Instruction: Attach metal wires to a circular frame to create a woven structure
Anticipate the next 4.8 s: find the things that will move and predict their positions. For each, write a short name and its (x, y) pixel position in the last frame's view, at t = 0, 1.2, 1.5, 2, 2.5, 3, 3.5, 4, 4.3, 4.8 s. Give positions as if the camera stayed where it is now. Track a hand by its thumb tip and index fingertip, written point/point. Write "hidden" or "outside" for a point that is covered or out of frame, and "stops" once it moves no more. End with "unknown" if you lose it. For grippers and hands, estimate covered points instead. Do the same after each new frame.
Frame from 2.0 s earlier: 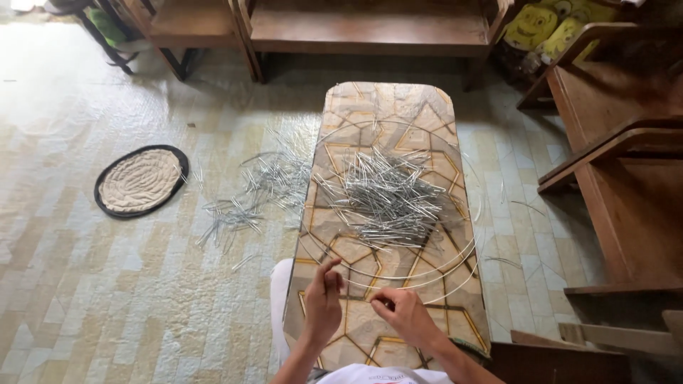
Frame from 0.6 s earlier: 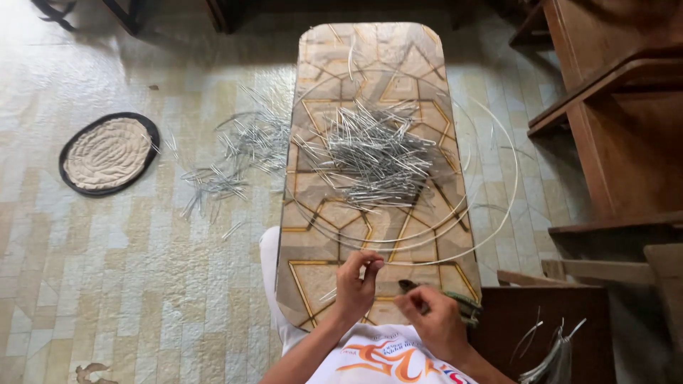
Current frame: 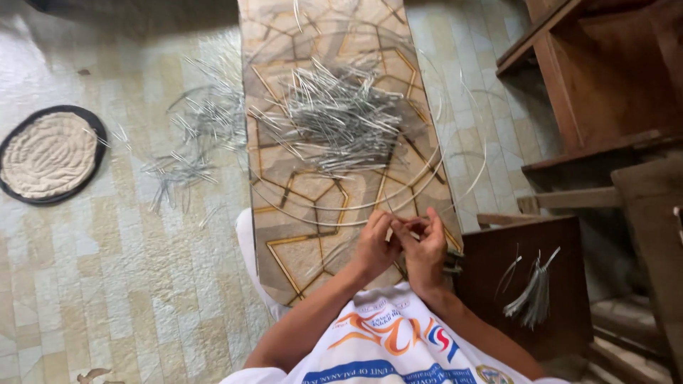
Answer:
long looped silver wire: (357, 123) (346, 132) (347, 131) (341, 129) (339, 132) (339, 132) (337, 131) (329, 133) stops
green-handled cutting pliers: (446, 259) (446, 259) (446, 259) (446, 259) (446, 259) (446, 259) (411, 252) (415, 255) (413, 242) (411, 243)
left hand: (403, 226)/(404, 224) (399, 229)/(393, 230) (398, 222)/(395, 220) (444, 197)/(436, 199) (441, 196)/(434, 200) (440, 194)/(433, 200) (389, 201)/(388, 201) (364, 218)/(358, 218) (361, 228)/(357, 226) (360, 230)/(357, 229)
right hand: (396, 223)/(430, 210) (403, 220)/(407, 215) (404, 220)/(407, 217) (412, 234)/(406, 230) (407, 249)/(408, 246) (407, 253)/(410, 248) (402, 267)/(410, 241) (418, 263)/(423, 259) (409, 244)/(414, 248) (408, 246)/(420, 249)

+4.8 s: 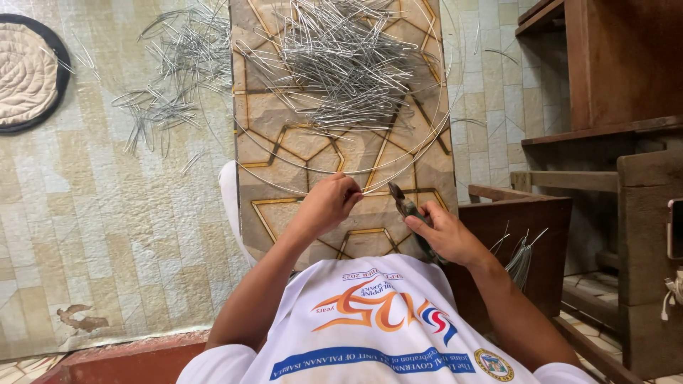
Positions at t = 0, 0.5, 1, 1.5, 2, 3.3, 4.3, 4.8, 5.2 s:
green-handled cutting pliers: (414, 217) (413, 216) (413, 213) (412, 214) (406, 219) stops
left hand: (360, 197)/(357, 195) (360, 199)/(357, 197) (363, 203)/(360, 198) (362, 198)/(358, 196) (361, 196)/(359, 193) (360, 202)/(356, 198) (366, 203)/(362, 200) (377, 211)/(401, 195) (376, 213)/(399, 197)
right hand: (408, 218)/(420, 221) (402, 217)/(414, 219) (405, 211)/(415, 217) (404, 210)/(413, 216) (395, 221)/(406, 222) (394, 219)/(405, 220) (383, 246)/(397, 231) (379, 233)/(396, 231) (384, 230)/(398, 232)

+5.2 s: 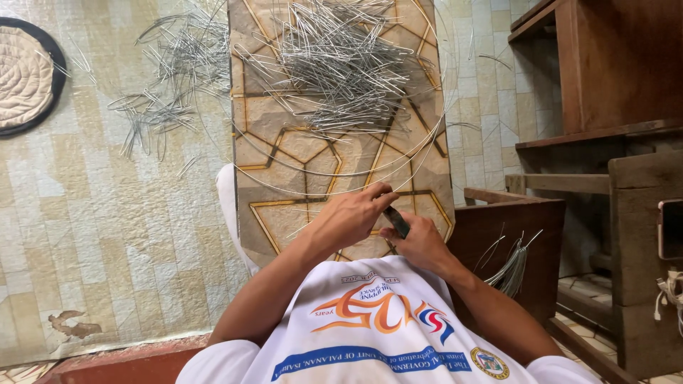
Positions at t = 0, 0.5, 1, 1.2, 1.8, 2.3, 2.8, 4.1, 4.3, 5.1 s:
long looped silver wire: (331, 85) (328, 87) (330, 88) (332, 86) (347, 89) (341, 75) (344, 71) outside outside (346, 33)
green-handled cutting pliers: (397, 221) (398, 221) (407, 232) stops
left hand: (373, 214)/(396, 198) (369, 213)/(390, 201) (363, 212)/(384, 203) (363, 218)/(384, 213) (368, 188)/(383, 180) (424, 173)/(418, 155) (410, 168)/(421, 153) (396, 143)/(402, 136) (391, 91)/(398, 81) (398, 141)/(400, 147)
right hand: (381, 231)/(395, 234) (389, 235)/(391, 223) (405, 245)/(403, 217) (409, 219)/(424, 184) (422, 190)/(424, 183) (395, 192)/(384, 182) (455, 98)/(464, 100) (462, 27)/(461, 11) outside (468, 41)/(471, 35)

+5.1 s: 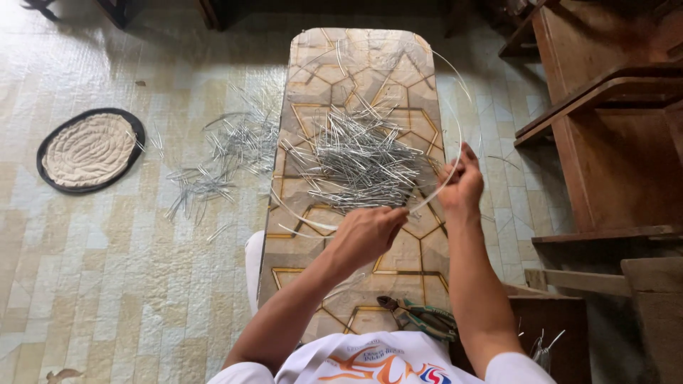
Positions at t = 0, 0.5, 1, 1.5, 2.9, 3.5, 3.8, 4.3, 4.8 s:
long looped silver wire: (365, 139) (350, 104) (351, 122) (361, 159) (358, 166) stops
left hand: (401, 222)/(404, 227) (381, 173)/(384, 173) (378, 193)/(382, 195) (384, 221)/(385, 223) (362, 247)/(372, 247) (358, 261)/(363, 262) (329, 258)/(319, 261) (326, 259)/(307, 265) (298, 260)/(308, 265)
right hand: (463, 149)/(466, 145) (440, 118)/(440, 113) (445, 140)/(445, 135) (460, 179)/(463, 175) (419, 241)/(419, 239) (382, 262)/(383, 262) (389, 261)/(392, 264) (392, 263)/(387, 266) (398, 264)/(391, 270)

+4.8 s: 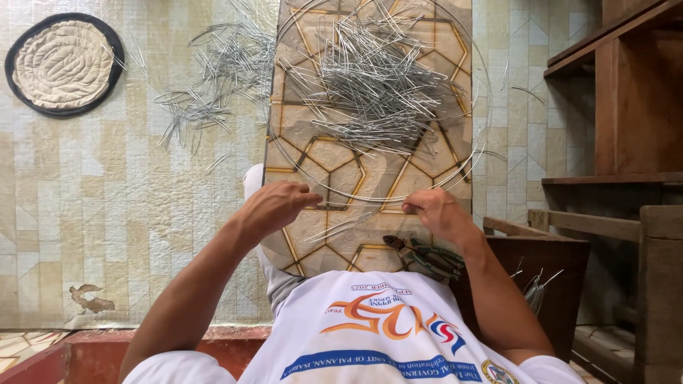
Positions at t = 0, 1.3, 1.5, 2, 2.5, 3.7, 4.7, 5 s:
few short wire pieces: (339, 227) (357, 218) (363, 218) (318, 178) (319, 181) (325, 184) hidden hidden
left hand: (305, 201)/(315, 206) (352, 223)/(350, 221) (362, 223)/(361, 215) (301, 164)/(308, 157) (301, 167)/(309, 157) (308, 169)/(314, 163) (296, 167)/(322, 191) (291, 170)/(320, 192)
right hand: (412, 207)/(404, 213) (395, 201)/(386, 195) (395, 200)/(388, 196) (399, 204)/(390, 198) (398, 203)/(393, 201) (368, 204)/(363, 196) (360, 200)/(359, 199) (371, 204)/(364, 201)

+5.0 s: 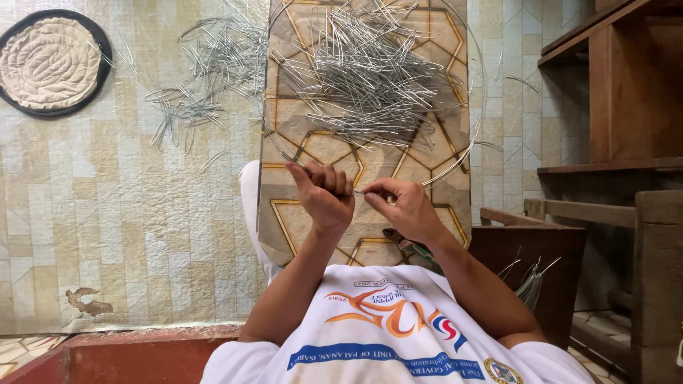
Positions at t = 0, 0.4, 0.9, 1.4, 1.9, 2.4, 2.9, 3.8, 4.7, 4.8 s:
few short wire pieces: hidden hidden hidden hidden (313, 215) (373, 198) stops
left hand: (285, 165)/(315, 186) (291, 172)/(322, 191) (374, 212)/(385, 209) (363, 171)/(369, 146) (350, 222)/(354, 198) (374, 193)/(375, 192) (430, 208)/(428, 204) (426, 205)/(422, 209) (416, 207)/(409, 206) (404, 207)/(401, 204)
right hand: (367, 197)/(361, 194) (370, 197)/(362, 193) (362, 206)/(365, 201) (367, 199)/(362, 200) (372, 189)/(368, 185) (377, 194)/(380, 182) (421, 196)/(460, 194) (429, 193)/(437, 193) (463, 176)/(458, 178) (464, 172)/(463, 170)

